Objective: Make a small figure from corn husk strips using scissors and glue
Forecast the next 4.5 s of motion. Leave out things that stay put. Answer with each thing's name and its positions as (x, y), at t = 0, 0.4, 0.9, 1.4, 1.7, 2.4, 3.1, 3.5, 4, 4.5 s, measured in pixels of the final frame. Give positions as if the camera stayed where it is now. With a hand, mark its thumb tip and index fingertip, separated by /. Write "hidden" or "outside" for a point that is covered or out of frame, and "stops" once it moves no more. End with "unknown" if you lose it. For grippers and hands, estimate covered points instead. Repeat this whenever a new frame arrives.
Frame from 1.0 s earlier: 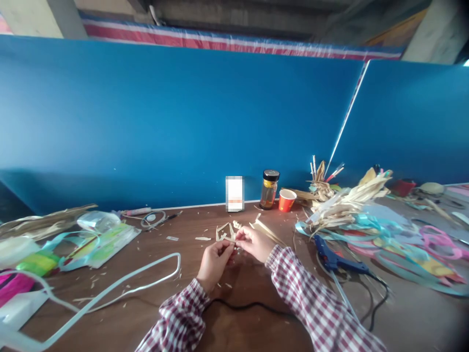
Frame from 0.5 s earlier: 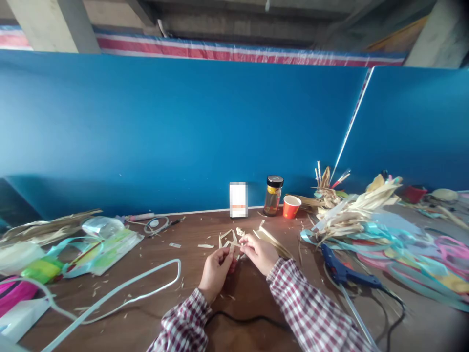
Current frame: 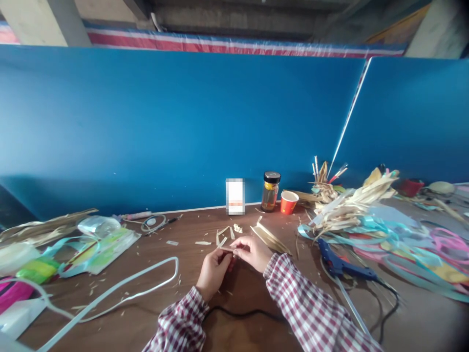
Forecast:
long thin corn husk strip: (237, 248) (235, 245) (237, 242) (237, 245) (241, 230) (234, 248) (234, 242) (233, 248) (232, 250) (234, 246)
left hand: (234, 253)/(236, 255) (235, 253)/(237, 257) (233, 253)/(233, 256) (235, 254)/(236, 259) (235, 255)/(236, 258) (226, 251)/(225, 251) (222, 247)/(220, 248) (229, 251)/(229, 253) (231, 253)/(232, 258) (234, 256)/(233, 265)
right hand: (235, 250)/(232, 246) (237, 243)/(234, 247) (233, 249)/(230, 235) (238, 241)/(236, 245) (247, 229)/(243, 230) (233, 247)/(231, 248) (236, 243)/(232, 242) (231, 250)/(232, 247) (232, 251)/(230, 250) (236, 244)/(231, 246)

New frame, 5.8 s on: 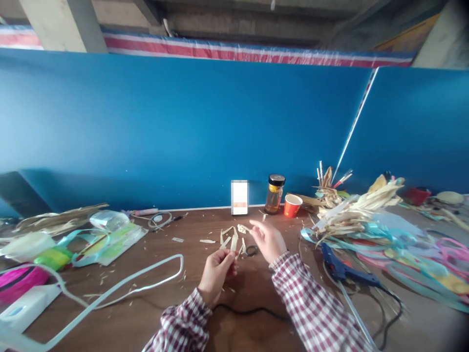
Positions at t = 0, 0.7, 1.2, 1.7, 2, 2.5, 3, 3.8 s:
long thin corn husk strip: (236, 248) (237, 248) (247, 234) (270, 249) (269, 249) (268, 250) (268, 242) (241, 245)
small wrapped corn husk piece: (234, 244) (230, 251) (246, 252) hidden hidden hidden hidden (197, 253)
short folded corn husk piece: (207, 241) (207, 241) (207, 241) (207, 241) (207, 241) (210, 241) (208, 236) (231, 253)
left hand: (236, 252)/(238, 256) (238, 254)/(239, 263) (240, 258)/(243, 266) (199, 249)/(199, 259) (196, 249)/(196, 257) (209, 249)/(215, 243) (207, 235)/(209, 231) (232, 255)/(233, 254)
right hand: (252, 231)/(249, 224) (235, 250)/(232, 254) (251, 236)/(248, 239) (250, 237)/(249, 240) (251, 237)/(249, 240) (249, 238)/(248, 241) (248, 236)/(244, 227) (237, 251)/(238, 253)

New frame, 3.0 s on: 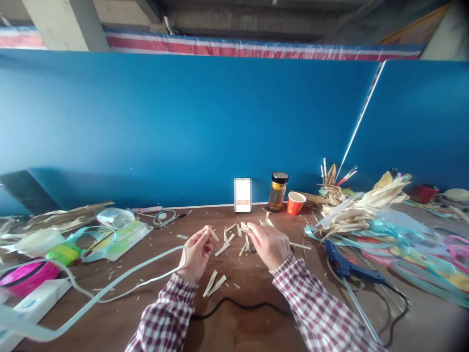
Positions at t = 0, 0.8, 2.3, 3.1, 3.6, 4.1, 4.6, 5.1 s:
long thin corn husk strip: (273, 239) (241, 240) (237, 242) (263, 257) (251, 285) stops
short folded corn husk piece: (213, 233) (235, 249) (232, 245) (225, 239) (228, 240) (230, 239) (228, 241) (231, 243)
wide corn husk leaf: (269, 224) (269, 224) (269, 224) (269, 224) (269, 224) (272, 229) (280, 229) (280, 229)
left hand: (212, 232)/(213, 228) (237, 251)/(237, 250) (233, 244)/(233, 244) (223, 237)/(221, 238) (228, 239)/(230, 244) (235, 246)/(231, 242) (234, 245)/(230, 248) (237, 248)/(233, 249)
right hand: (252, 233)/(248, 224) (242, 248)/(242, 250) (243, 246)/(239, 247) (241, 270)/(247, 270) (256, 253)/(254, 252) (270, 241)/(268, 246) (280, 244)/(277, 245) (273, 243)/(265, 240)

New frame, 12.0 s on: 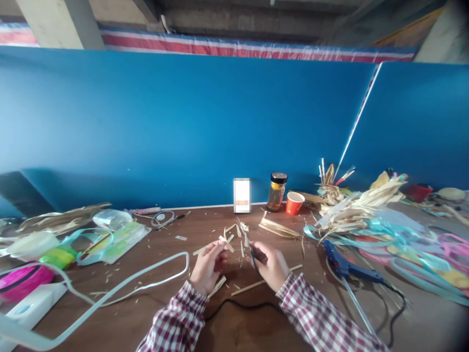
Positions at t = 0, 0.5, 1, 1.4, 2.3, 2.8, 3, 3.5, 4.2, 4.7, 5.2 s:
black-handled scissors: (252, 249) (250, 248) (274, 244) (280, 246) stops
long thin corn husk strip: (254, 286) (254, 286) (254, 286) (254, 286) (252, 297) (232, 246) (229, 251) (240, 252) (263, 260) (269, 243) (260, 262)
short folded corn husk piece: (226, 243) (199, 242) (197, 234) (211, 236) (220, 239) (223, 245) (222, 243) (230, 247) (231, 249) (233, 245) (230, 249)
left hand: (226, 242)/(225, 244) (200, 245)/(201, 240) (201, 236)/(197, 233) (212, 239)/(210, 233) (221, 242)/(222, 241) (227, 243)/(226, 244) (230, 246)/(229, 248) (237, 249)/(237, 254) (239, 253)/(239, 260) (237, 250)/(238, 253) (239, 253)/(239, 260)
right hand: (249, 257)/(247, 246) (250, 259)/(249, 246) (270, 246)/(274, 242) (278, 247)/(279, 239) (265, 281)/(265, 273) (244, 238)/(240, 238) (236, 244)/(234, 247) (239, 249)/(232, 244) (238, 248)/(231, 248) (258, 231)/(253, 223) (239, 249)/(231, 247)

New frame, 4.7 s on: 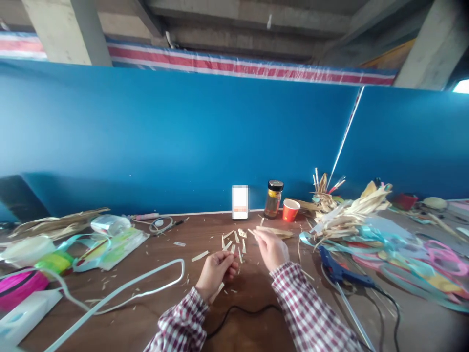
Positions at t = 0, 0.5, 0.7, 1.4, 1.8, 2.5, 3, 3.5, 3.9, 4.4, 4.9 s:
long thin corn husk strip: (267, 244) (258, 263) (258, 261) (242, 251) stops
left hand: (236, 255)/(237, 258) (237, 258)/(238, 265) (239, 258)/(239, 267) (238, 259)/(239, 269) (240, 259)/(240, 268) (238, 260)/(241, 266) (236, 259)/(238, 262) (237, 256)/(236, 259) (232, 252)/(229, 258) (233, 254)/(231, 253) (230, 250)/(229, 253)
right hand: (256, 236)/(251, 228) (238, 254)/(230, 252) (238, 253)/(231, 251) (237, 255)/(232, 247) (238, 251)/(234, 253) (237, 254)/(236, 247) (239, 255)/(235, 257) (240, 258)/(233, 245) (236, 259)/(232, 248) (243, 253)/(235, 249) (243, 253)/(239, 254)

